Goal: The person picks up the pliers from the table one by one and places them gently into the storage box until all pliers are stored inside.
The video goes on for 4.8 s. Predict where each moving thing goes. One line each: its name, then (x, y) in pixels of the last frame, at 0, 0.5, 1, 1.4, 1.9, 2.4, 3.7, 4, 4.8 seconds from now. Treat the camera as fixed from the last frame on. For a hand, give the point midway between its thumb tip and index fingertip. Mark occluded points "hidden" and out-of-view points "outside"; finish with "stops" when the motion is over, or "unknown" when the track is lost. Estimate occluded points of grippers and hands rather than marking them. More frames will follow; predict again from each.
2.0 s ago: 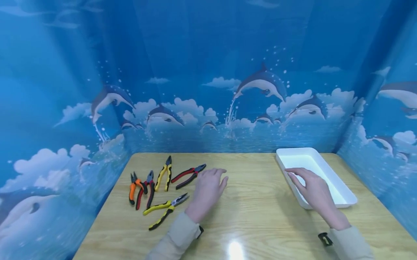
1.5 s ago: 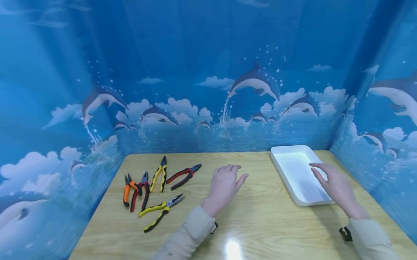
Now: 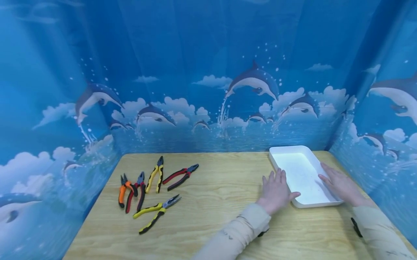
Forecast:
white rectangular tray: (303, 176) (303, 175) (301, 175) (300, 175) (298, 176) (296, 176) (291, 177) stops
right hand: (321, 168) (320, 169) (318, 170) (317, 171) (315, 171) (313, 172) (308, 173) (307, 173) (305, 173)

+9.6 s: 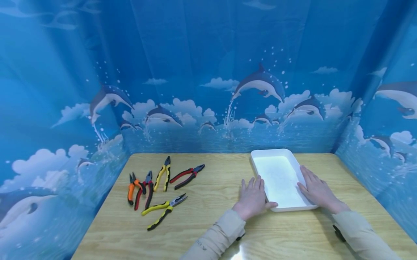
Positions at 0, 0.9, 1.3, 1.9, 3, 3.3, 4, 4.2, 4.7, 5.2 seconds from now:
white rectangular tray: hidden (279, 179) (278, 179) hidden (275, 179) (273, 179) (270, 180) (270, 180) (267, 180) (264, 180)

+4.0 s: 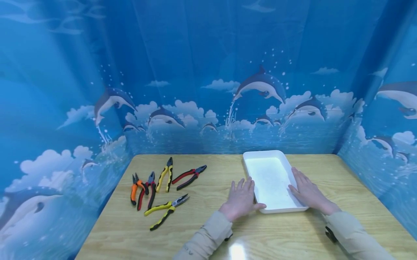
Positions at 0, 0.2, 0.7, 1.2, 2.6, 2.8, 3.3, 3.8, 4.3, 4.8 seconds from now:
white rectangular tray: (272, 181) (271, 180) (269, 181) (266, 181) (260, 181) (259, 181) (257, 181) (256, 182) (254, 183) (252, 183)
right hand: (290, 177) (289, 177) (287, 177) (284, 177) (278, 178) (276, 178) (275, 179) (274, 180) (272, 180) (269, 179)

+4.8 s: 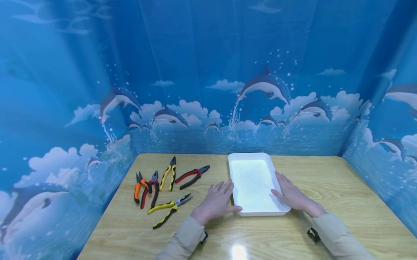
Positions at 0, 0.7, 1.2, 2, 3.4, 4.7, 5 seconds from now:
white rectangular tray: (255, 183) (251, 184) (249, 184) (246, 184) (246, 184) (239, 184) (237, 183)
right hand: (273, 181) (269, 181) (267, 180) (266, 180) (268, 187) (262, 186) (259, 186)

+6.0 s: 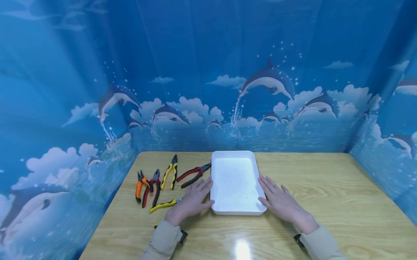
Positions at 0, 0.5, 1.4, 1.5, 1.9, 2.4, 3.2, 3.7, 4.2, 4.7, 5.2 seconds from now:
yellow and black long-nose pliers: (167, 205) (167, 205) (167, 205) (167, 205) (172, 206) (171, 206) (172, 197) (180, 188) (194, 186) (210, 183) (225, 186)

